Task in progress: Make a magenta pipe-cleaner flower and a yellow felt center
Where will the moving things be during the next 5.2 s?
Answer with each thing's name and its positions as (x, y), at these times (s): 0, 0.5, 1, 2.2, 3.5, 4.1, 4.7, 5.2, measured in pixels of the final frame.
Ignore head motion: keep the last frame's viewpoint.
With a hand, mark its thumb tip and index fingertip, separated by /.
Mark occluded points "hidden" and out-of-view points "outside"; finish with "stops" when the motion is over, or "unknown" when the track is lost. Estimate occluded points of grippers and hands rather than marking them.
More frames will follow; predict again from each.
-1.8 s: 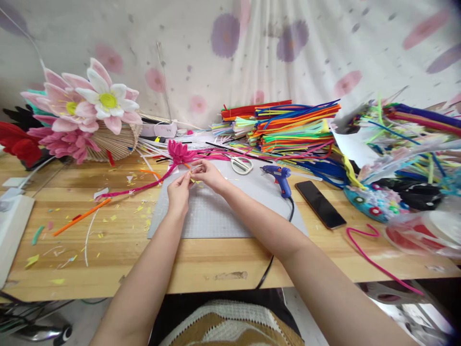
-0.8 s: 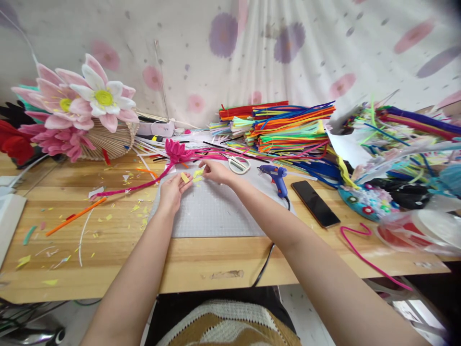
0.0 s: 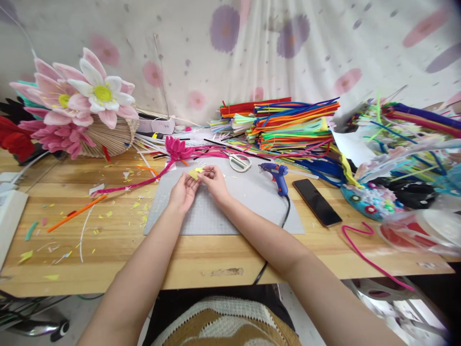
right hand: (200, 174)/(204, 168) (198, 175)/(205, 173) (199, 173)/(203, 169) (206, 165)/(201, 161) (200, 174)/(199, 167) (208, 167)/(205, 162) (200, 178)/(201, 171) (198, 179)/(200, 173)

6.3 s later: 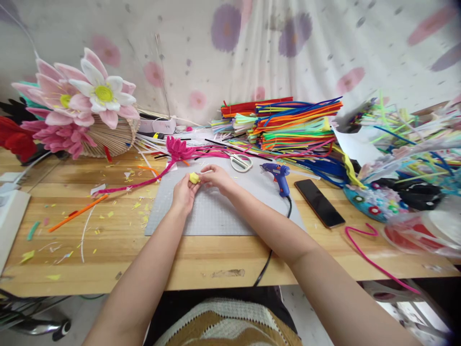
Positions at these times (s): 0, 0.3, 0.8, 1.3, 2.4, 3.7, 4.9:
bunch of yellow felt pieces: (194, 178) (192, 178) (191, 178) (192, 178) (193, 179) (193, 177) (202, 183)
left hand: (189, 174)/(195, 173) (189, 175)/(195, 173) (187, 176)/(194, 174) (188, 176)/(194, 175) (188, 176)/(195, 175) (186, 174)/(195, 172) (198, 175)/(207, 176)
right hand: (198, 177)/(202, 172) (194, 179)/(198, 174) (220, 165)/(221, 159) (217, 169)/(214, 162) (210, 172)/(205, 161) (199, 172)/(204, 166) (204, 180)/(199, 172)

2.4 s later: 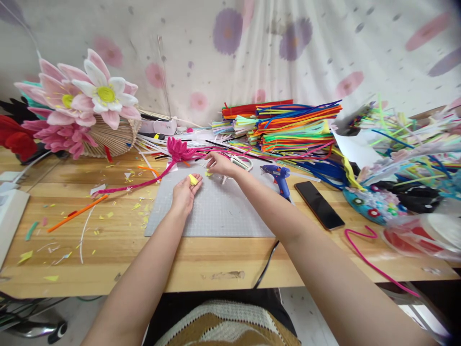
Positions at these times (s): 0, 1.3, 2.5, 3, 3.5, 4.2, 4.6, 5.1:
bunch of yellow felt pieces: (193, 180) (194, 178) (202, 184) (199, 179) (202, 179) (201, 182) (206, 178) (215, 186)
left hand: (189, 177)/(196, 176) (187, 174)/(195, 173) (198, 176)/(207, 177) (199, 178)/(203, 175) (199, 178)/(203, 175) (200, 178)/(205, 175) (202, 175)/(207, 172) (217, 190)/(215, 180)
right hand: (210, 173)/(205, 162) (199, 173)/(204, 167) (205, 181)/(200, 173) (206, 173)/(209, 167) (204, 177)/(210, 172) (203, 182)/(206, 176) (206, 181)/(209, 177) (219, 189)/(216, 187)

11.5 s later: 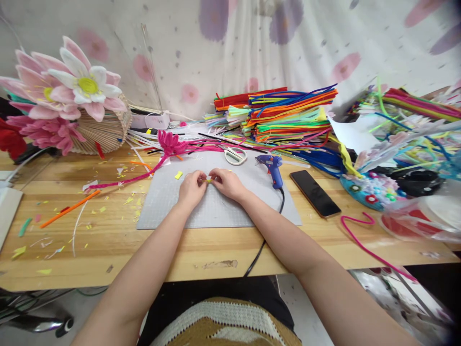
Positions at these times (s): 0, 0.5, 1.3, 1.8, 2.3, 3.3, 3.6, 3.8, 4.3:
left hand: (206, 182)/(206, 180) (205, 183)/(206, 179) (205, 184)/(205, 179) (205, 183)/(205, 179) (204, 181)/(203, 178) (199, 172)/(194, 172) (210, 180)/(203, 173) (209, 178)/(202, 172) (206, 178)/(202, 171)

